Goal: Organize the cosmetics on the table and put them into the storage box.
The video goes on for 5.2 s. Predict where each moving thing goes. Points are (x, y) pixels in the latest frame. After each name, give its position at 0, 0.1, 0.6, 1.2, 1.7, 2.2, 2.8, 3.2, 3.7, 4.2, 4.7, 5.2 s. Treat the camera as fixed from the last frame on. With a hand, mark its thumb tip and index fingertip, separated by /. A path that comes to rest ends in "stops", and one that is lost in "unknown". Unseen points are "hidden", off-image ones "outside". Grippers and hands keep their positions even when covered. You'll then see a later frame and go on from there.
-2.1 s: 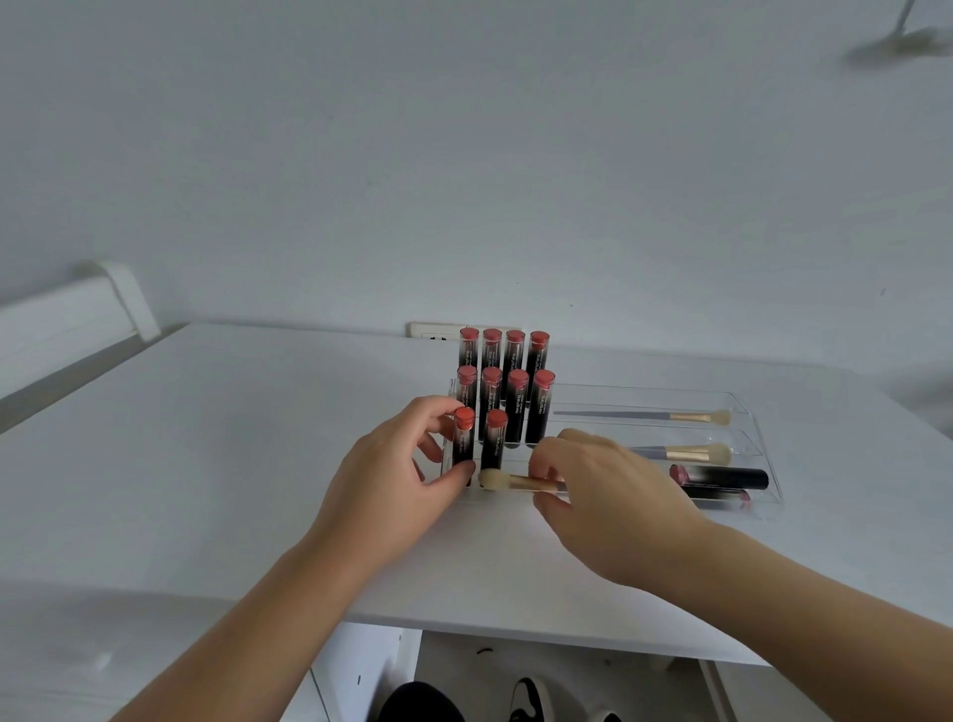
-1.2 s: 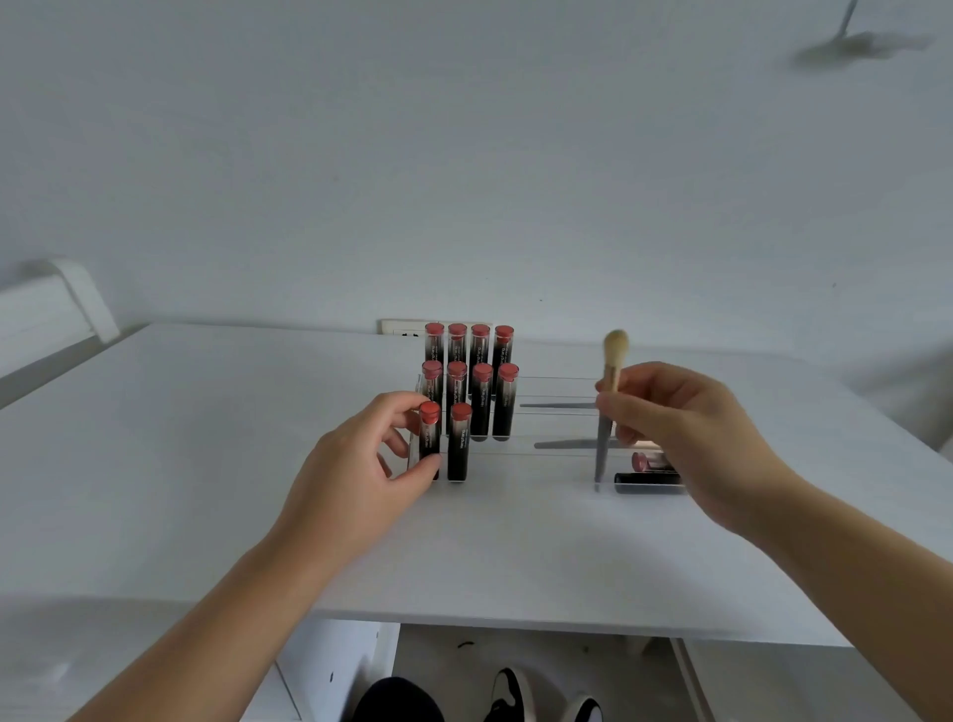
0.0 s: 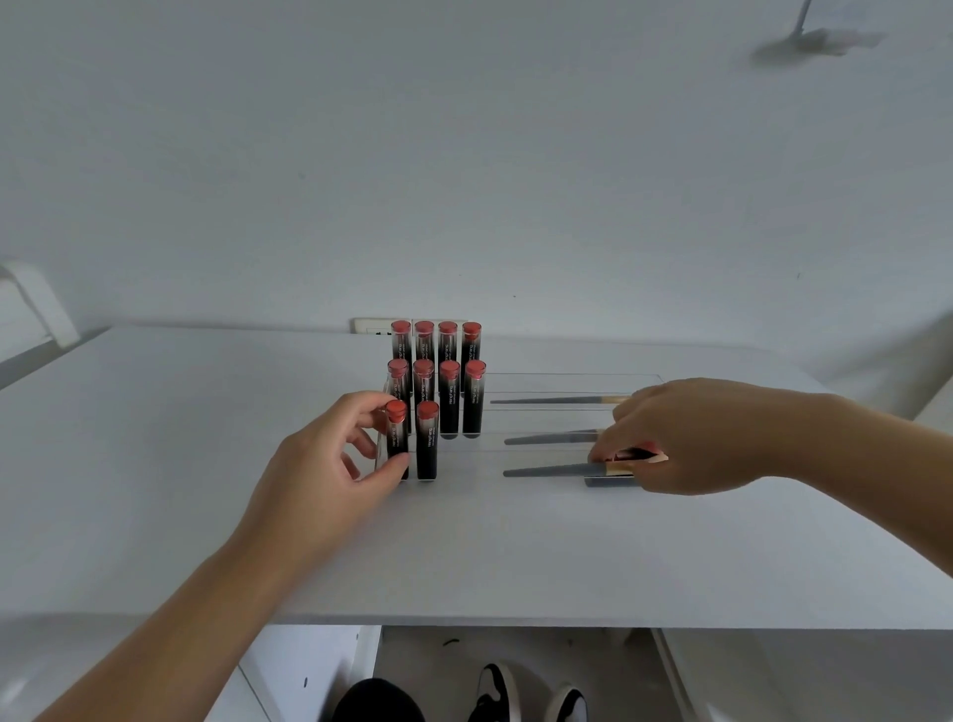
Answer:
makeup brush with gray handle: (587, 469) (586, 468) (584, 456) (640, 475) stops
black lip gloss tube with pink end: (637, 453) (637, 453) (638, 435) (615, 403) (499, 421) (451, 445) stops
left hand: (405, 464)/(393, 407) (405, 464)/(395, 408) (404, 463)/(392, 409) (405, 463)/(395, 409) (402, 462)/(391, 406) (403, 461)/(393, 397) (431, 466)/(400, 405) (423, 462)/(395, 403) stops
right hand: (632, 462)/(595, 467) (631, 464)/(599, 466) (619, 457)/(617, 440) (607, 387)/(600, 383) (508, 407)/(502, 387) (446, 432)/(449, 411) (454, 444)/(436, 398) (459, 442)/(439, 394) (462, 443)/(438, 392) (463, 441)/(439, 391) (459, 443)/(439, 385) (588, 446)/(560, 458)

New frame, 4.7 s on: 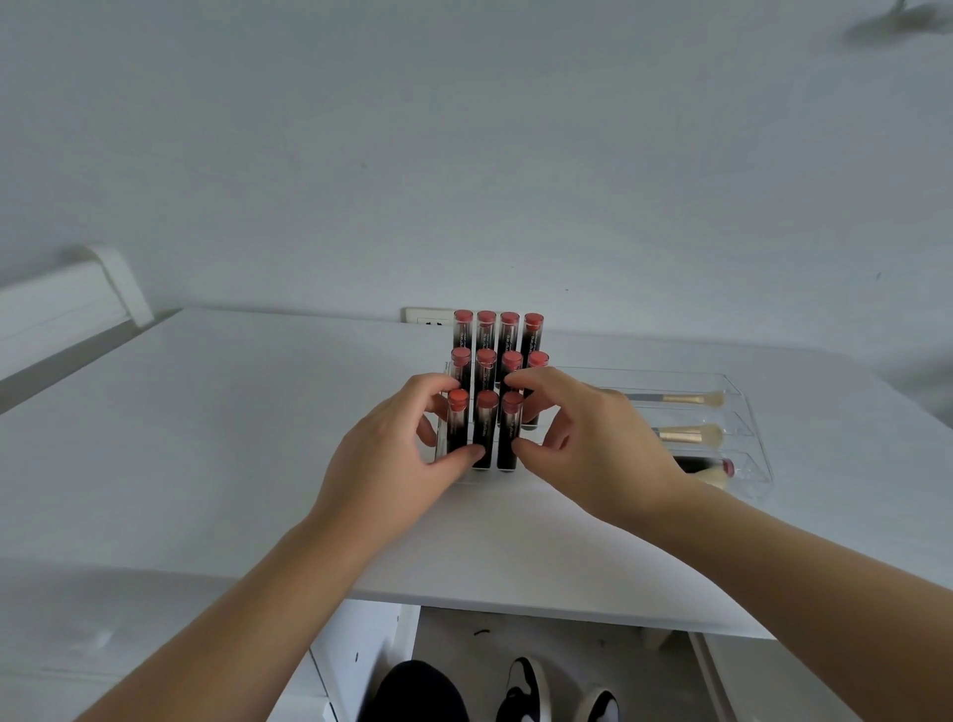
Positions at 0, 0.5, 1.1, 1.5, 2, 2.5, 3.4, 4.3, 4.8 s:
black lip gloss tube with pink end: (698, 464) (698, 464) (720, 440) (763, 439) (782, 454) (722, 396) (548, 427) (538, 431) (537, 432)
right hand: (519, 434)/(501, 375) (651, 444)/(621, 455) (690, 449)/(670, 440) (736, 431)/(713, 422) (787, 446)/(759, 447) (715, 430)/(701, 411) (531, 449)/(555, 441) (523, 451)/(537, 423) (519, 455)/(538, 426)

